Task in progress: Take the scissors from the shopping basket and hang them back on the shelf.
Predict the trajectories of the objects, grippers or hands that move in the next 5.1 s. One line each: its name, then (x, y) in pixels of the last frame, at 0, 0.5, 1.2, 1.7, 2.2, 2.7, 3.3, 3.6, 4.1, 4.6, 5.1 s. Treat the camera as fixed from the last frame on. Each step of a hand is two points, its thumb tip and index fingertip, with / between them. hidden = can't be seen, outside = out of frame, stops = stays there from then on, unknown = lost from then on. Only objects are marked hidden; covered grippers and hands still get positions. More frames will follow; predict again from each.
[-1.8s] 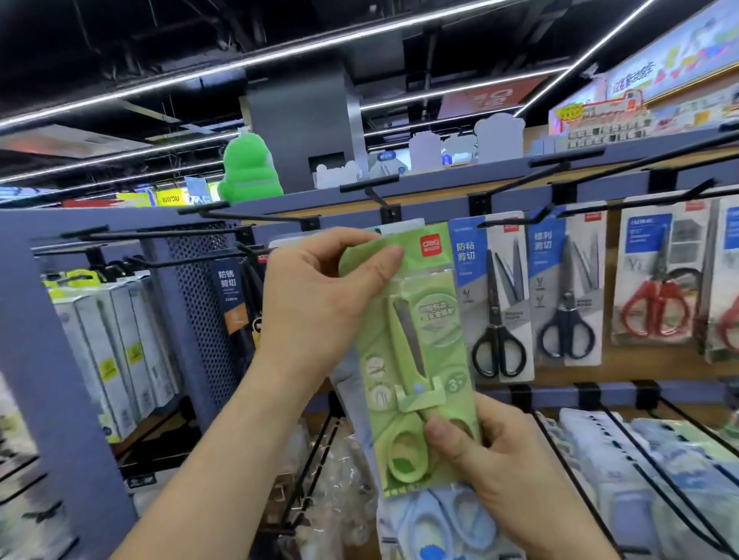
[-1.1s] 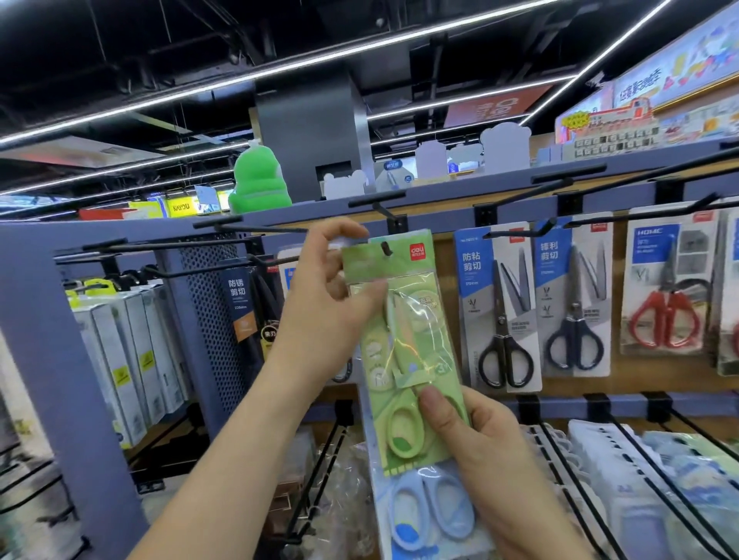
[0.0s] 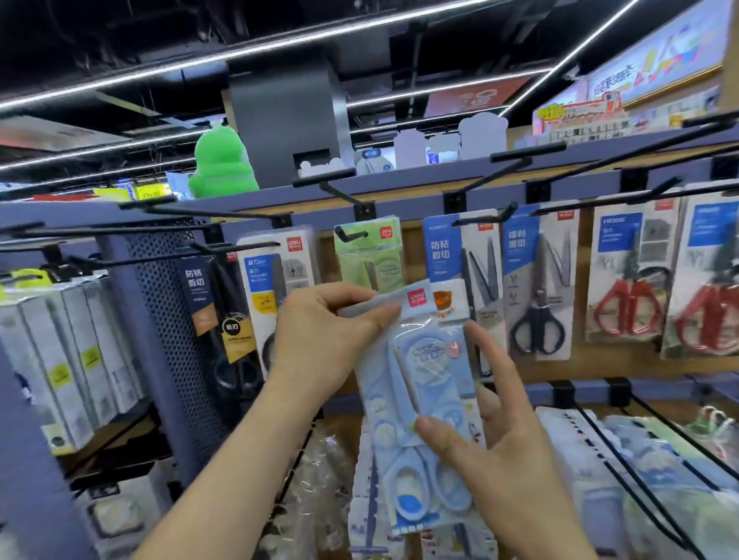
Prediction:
light blue children's scissors pack: (418, 406) (370, 346) (367, 344) (371, 301) (353, 293) hidden hidden hidden hidden hidden hidden
cartoon bear blue scissors pack: (457, 335) (423, 320) (419, 336) (456, 350) (402, 354) (341, 324) (348, 327) (357, 313) (375, 292) (343, 308) hidden
left hand: (398, 303)/(391, 302) (345, 215)/(338, 204) (337, 232)/(329, 210) (348, 252)/(356, 227) (326, 258)/(345, 260) (344, 205)/(341, 205) (339, 232)/(339, 217) (333, 249)/(349, 230) (340, 244)/(350, 229) (415, 414)/(434, 414) outside
right hand: (416, 428)/(462, 323) (388, 401)/(400, 336) (401, 367)/(412, 395) (452, 361)/(467, 305) (414, 396)/(416, 346) (374, 383)/(355, 365) (379, 382)/(366, 368) (384, 358)/(372, 359) (410, 348)/(411, 338) outside/(585, 557) unknown

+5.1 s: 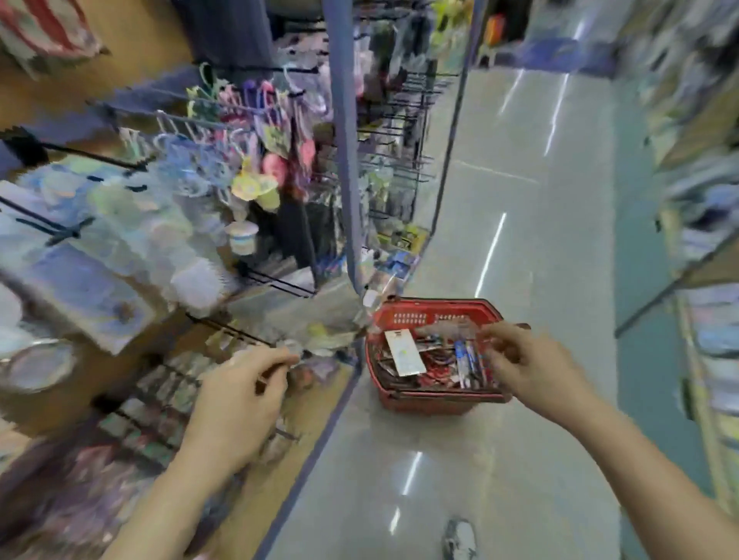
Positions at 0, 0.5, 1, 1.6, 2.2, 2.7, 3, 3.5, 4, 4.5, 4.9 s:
black-handled scissors on red and white card: hidden (447, 353) (447, 353) (445, 354) (440, 344) (446, 353) (442, 345) (428, 309) (441, 279) (443, 225) (390, 232)
red-handled scissors on red and white card: hidden (448, 371) (448, 371) (451, 363) (460, 355) (458, 352) (455, 349) (446, 311) (461, 277) (473, 226) (428, 253)
red-handled scissors on red and white card: hidden hidden (439, 385) (439, 385) (454, 382) (466, 374) (466, 355) (459, 317) (472, 310) (504, 266) (473, 307)
left hand: (282, 374)/(296, 364) (437, 365)/(447, 361) (433, 355)/(436, 356) (440, 347)/(434, 361) (431, 350)/(428, 350) (447, 356)/(438, 355) (444, 349)/(433, 347) (430, 318)/(428, 314) (435, 278)/(428, 276) (409, 250)/(415, 246) (335, 257)/(331, 252)
right hand: (484, 353)/(470, 337) (585, 368)/(578, 359) (482, 362)/(483, 356) (441, 368)/(453, 362) (459, 355)/(453, 356) (451, 348)/(449, 350) (460, 349)/(458, 339) (454, 321)/(448, 301) (448, 284)/(448, 263) (474, 233)/(449, 227) (414, 271)/(393, 261)

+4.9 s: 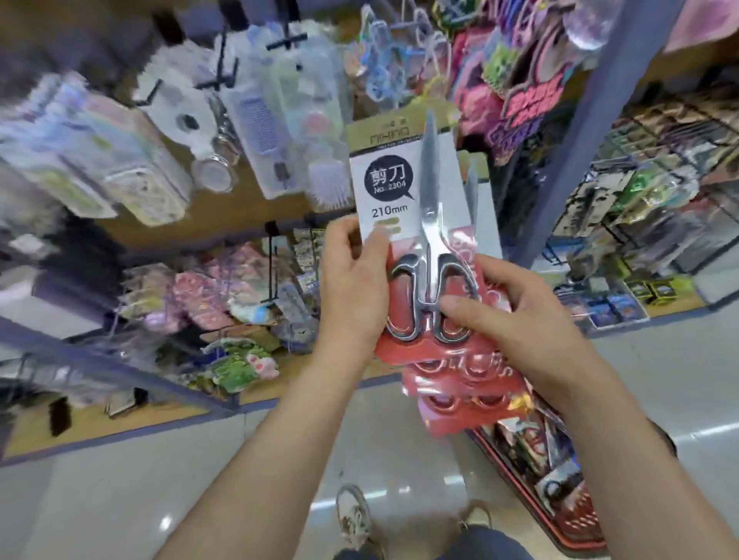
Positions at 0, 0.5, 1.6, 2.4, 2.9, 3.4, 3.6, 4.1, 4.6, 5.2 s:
black-handled scissors on red and white card: (423, 237) outside outside outside outside outside outside outside outside hidden
red-handled scissors on red and white card: (476, 300) (302, 139) outside outside outside outside outside outside outside outside
red-handled scissors on red and white card: (473, 410) (274, 304) outside outside outside hidden hidden hidden outside outside
left hand: (381, 225)/(379, 217) outside outside outside outside outside outside outside outside outside
right hand: (433, 304)/(433, 276) (227, 188)/(246, 155) outside outside outside outside outside outside outside outside

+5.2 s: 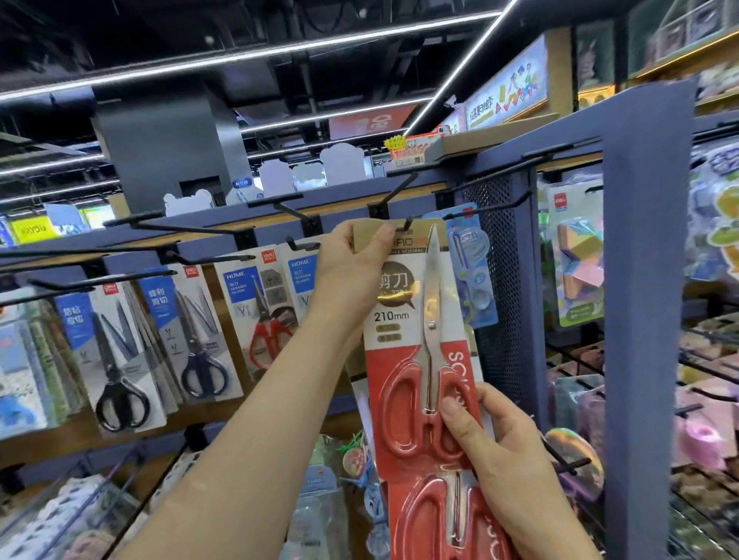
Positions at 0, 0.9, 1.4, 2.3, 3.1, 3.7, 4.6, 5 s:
red-handled scissors on red and white card: (416, 346) (387, 295) (382, 258) hidden hidden hidden hidden hidden
red-handled scissors on red and white card: (445, 508) (486, 421) (431, 418) (422, 346) (382, 295) (382, 248) (382, 248) hidden
red-handled scissors on red and white card: hidden (438, 364) (508, 521) (446, 492) (500, 381) (455, 395) (430, 336) (412, 324)
left hand: (395, 227)/(388, 223) (362, 296)/(375, 246) (416, 294)/(418, 291) (406, 195)/(415, 197) (368, 251)/(374, 235) (433, 275)/(439, 257) (402, 202)/(406, 206) (385, 270)/(357, 221)
right hand: (442, 407)/(427, 399) (489, 392)/(547, 325) (430, 400)/(447, 361) (447, 346)/(442, 322) (522, 338)/(522, 321) (478, 347)/(471, 330) (464, 366)/(438, 375) (436, 323)/(432, 368)

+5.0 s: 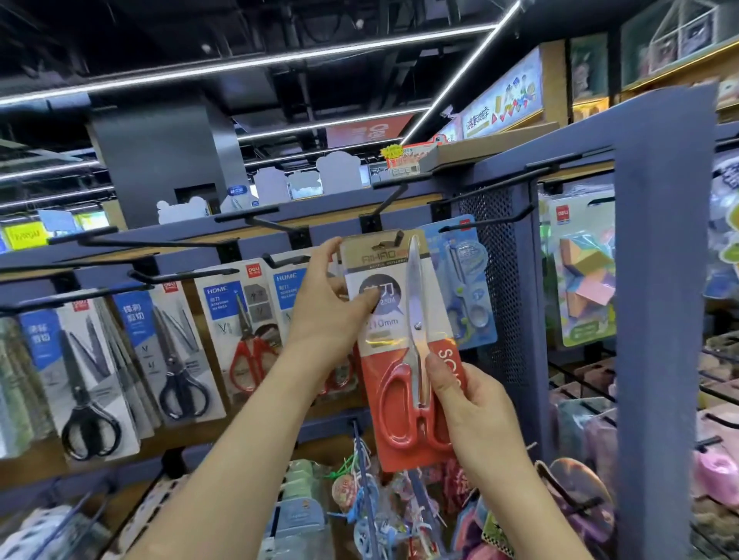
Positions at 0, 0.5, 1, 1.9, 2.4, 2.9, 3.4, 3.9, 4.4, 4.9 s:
red-handled scissors on red and white card: (404, 349) (375, 308) (372, 320) hidden hidden hidden hidden hidden hidden hidden
left hand: (375, 287)/(346, 234) (361, 287)/(341, 257) (403, 420)/(415, 412) outside outside outside outside outside outside outside
right hand: (430, 348)/(426, 394) (419, 382)/(422, 358) (514, 508)/(492, 489) unknown

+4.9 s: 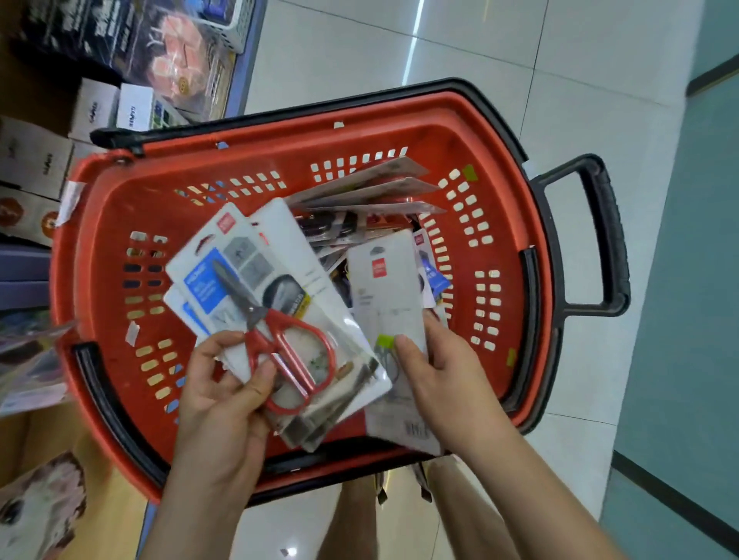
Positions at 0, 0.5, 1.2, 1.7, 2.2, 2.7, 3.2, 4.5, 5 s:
red Home scissors in white and blue pack: (263, 323) (274, 309) (320, 305) (220, 353) hidden hidden hidden hidden hidden
red Home scissors in white and blue pack: (199, 323) (203, 295) (278, 315) (343, 332) hidden hidden hidden hidden hidden
black scissors in white and blue pack: (393, 335) (391, 258) (426, 269) (426, 269) hidden hidden hidden hidden hidden
left hand: (274, 366)/(250, 335) (289, 365)/(265, 318) (320, 354)/(267, 283) (258, 406)/(238, 336) unknown
right hand: (394, 334)/(380, 310) (424, 269)/(414, 237) (354, 335)/(367, 268) (359, 369)/(345, 294) unknown

